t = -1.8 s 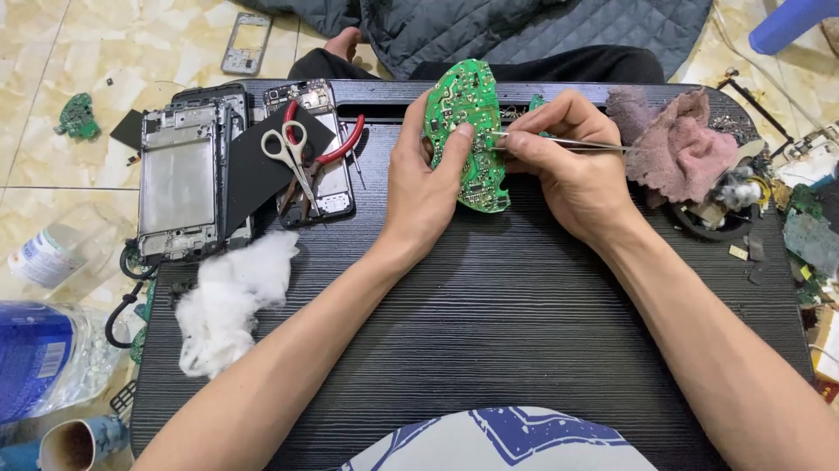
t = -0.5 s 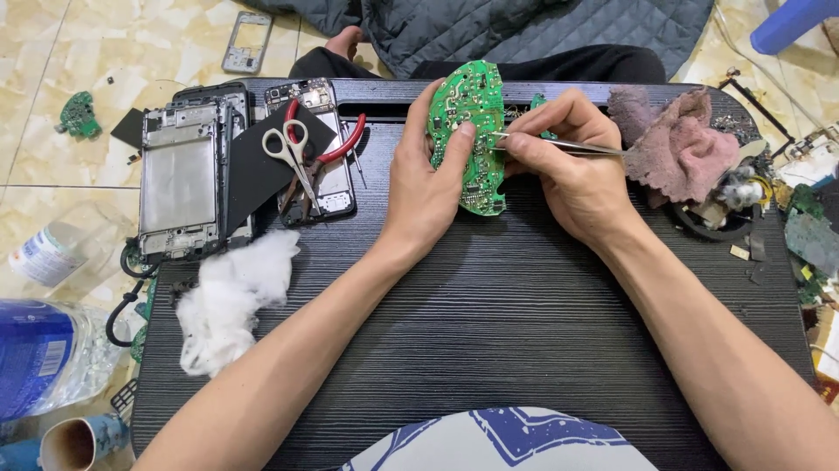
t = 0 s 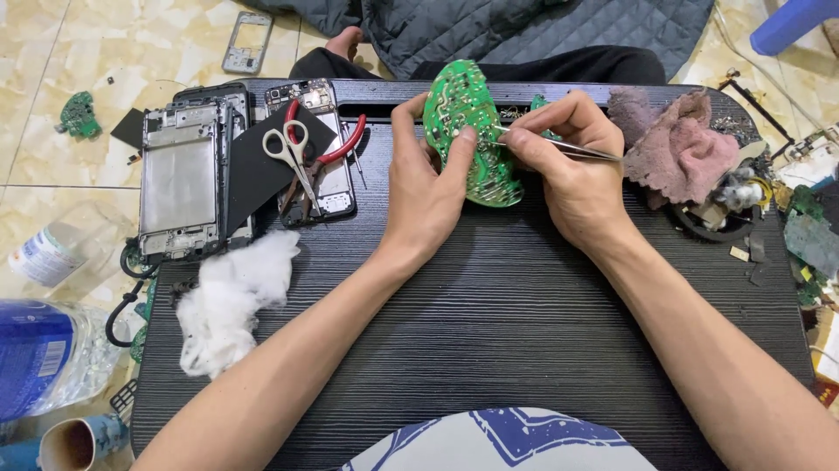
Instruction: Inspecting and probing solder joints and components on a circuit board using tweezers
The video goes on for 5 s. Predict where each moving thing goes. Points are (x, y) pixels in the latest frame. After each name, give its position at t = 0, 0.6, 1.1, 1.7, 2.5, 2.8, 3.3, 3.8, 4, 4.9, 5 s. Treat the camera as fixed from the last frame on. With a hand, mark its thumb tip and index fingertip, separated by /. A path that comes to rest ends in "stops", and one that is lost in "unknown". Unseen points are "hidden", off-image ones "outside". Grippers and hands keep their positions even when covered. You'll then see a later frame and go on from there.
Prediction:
left hand: (469, 138)/(433, 97) (473, 152)/(433, 115) (474, 148)/(436, 112) (475, 146)/(432, 113) (472, 144)/(433, 113) (469, 144)/(430, 112) (469, 143)/(429, 106) (471, 141)/(430, 105) (471, 141)/(430, 106) (473, 144)/(436, 102) (475, 146)/(438, 103)

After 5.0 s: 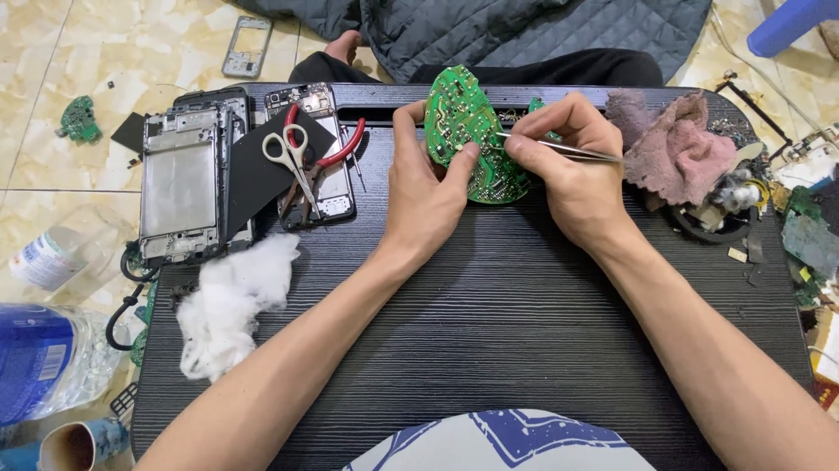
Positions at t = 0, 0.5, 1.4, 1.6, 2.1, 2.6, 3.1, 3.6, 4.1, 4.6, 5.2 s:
metal tweezers: (561, 148) (567, 146) (569, 146) (571, 143) (568, 154) (575, 149) (572, 150) (579, 151) (585, 156) (573, 154) (572, 156)
left hand: (474, 146)/(437, 103) (468, 143)/(429, 112) (489, 154)/(444, 123) (489, 151)/(445, 125) (494, 162)/(446, 134) (498, 157)/(452, 137) (496, 157)/(449, 134) (510, 170)/(463, 134) (497, 164)/(456, 138) (497, 164)/(452, 137) (505, 171)/(458, 131)
right hand: (505, 140)/(530, 136) (520, 133)/(541, 134) (514, 130)/(537, 132) (518, 126)/(540, 127) (512, 133)/(535, 135) (516, 126)/(539, 130) (509, 129)/(532, 132) (510, 132)/(535, 137) (523, 133)/(548, 141) (509, 133)/(533, 140) (507, 136)/(531, 141)

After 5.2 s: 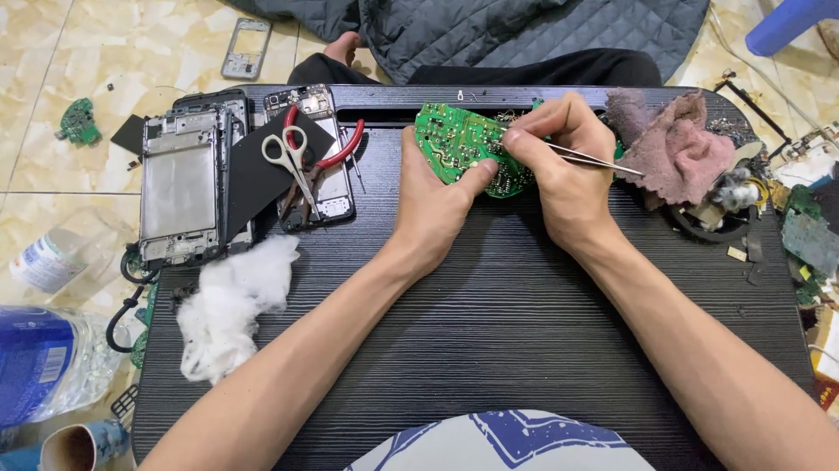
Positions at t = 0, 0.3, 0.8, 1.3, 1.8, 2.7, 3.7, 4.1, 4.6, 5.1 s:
left hand: (503, 170)/(456, 130) (504, 166)/(450, 126) (496, 164)/(454, 141) (506, 162)/(455, 141) (500, 160)/(454, 138) (492, 156)/(450, 135) stops

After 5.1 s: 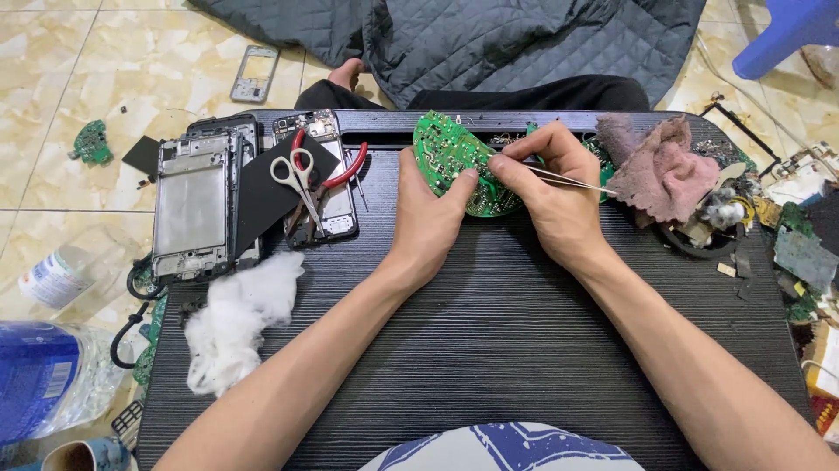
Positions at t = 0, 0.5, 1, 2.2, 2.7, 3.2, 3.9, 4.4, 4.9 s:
left hand: (481, 178)/(448, 150) (476, 172)/(447, 148) (479, 171)/(444, 144) (472, 170)/(440, 143) (470, 167)/(437, 139) (467, 168)/(435, 140) (458, 162)/(430, 135) stops
right hand: (491, 164)/(510, 156) (500, 164)/(515, 155) (505, 162)/(522, 152) (499, 165)/(518, 158) (496, 165)/(516, 156) (498, 164)/(516, 153) (496, 164)/(517, 155) (498, 163)/(519, 157) (512, 161)/(531, 157)

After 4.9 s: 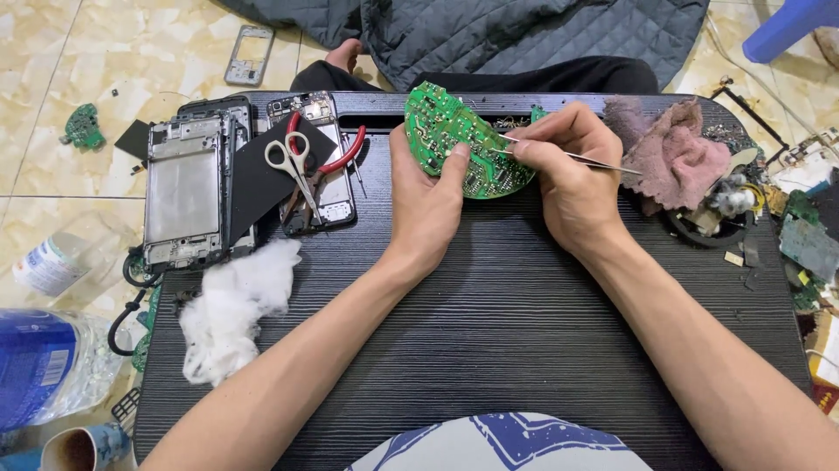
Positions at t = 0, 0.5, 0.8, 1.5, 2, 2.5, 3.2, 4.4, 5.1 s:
green semicircular circuit board: (463, 145) (474, 152) (479, 157) (481, 162) (483, 166) stops
metal tweezers: (570, 156) (569, 146) (569, 144) (557, 151) stops
left hand: (460, 149)/(432, 119) (478, 151)/(438, 108) (485, 157)/(450, 99) (492, 160)/(461, 100) (488, 168)/(464, 109) (486, 165)/(462, 107) (498, 166)/(462, 121) (495, 166)/(462, 132) (495, 164)/(461, 132)

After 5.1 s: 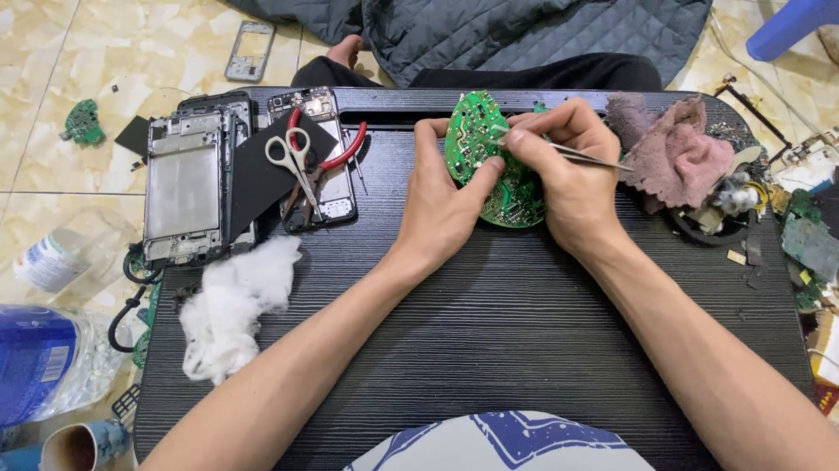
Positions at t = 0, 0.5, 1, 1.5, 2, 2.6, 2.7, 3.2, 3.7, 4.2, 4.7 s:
green semicircular circuit board: (490, 161) (489, 160) (490, 159) (491, 160) (493, 165) (491, 167) (491, 168) (493, 169) (492, 171) (490, 181) (489, 170)
metal tweezers: (561, 149) (558, 152) (555, 154) (559, 150) (560, 146) (563, 144) (563, 143) (563, 143) (575, 145) (584, 139) (586, 137)
left hand: (497, 162)/(463, 129) (496, 163)/(461, 129) (501, 160)/(465, 126) (500, 163)/(465, 128) (505, 165)/(472, 126) (500, 168)/(484, 111) (500, 168)/(483, 113) (500, 170)/(485, 111) (501, 173)/(488, 111) (497, 182)/(491, 122) (481, 158)/(488, 119)
right hand: (507, 135)/(527, 134) (504, 140)/(523, 139) (497, 142)/(518, 143) (508, 136)/(528, 133) (517, 133)/(536, 131) (515, 129)/(538, 126) (514, 129)/(537, 126) (511, 132)/(537, 129) (521, 126)/(545, 126) (529, 126)/(555, 124) (544, 124)/(564, 124)

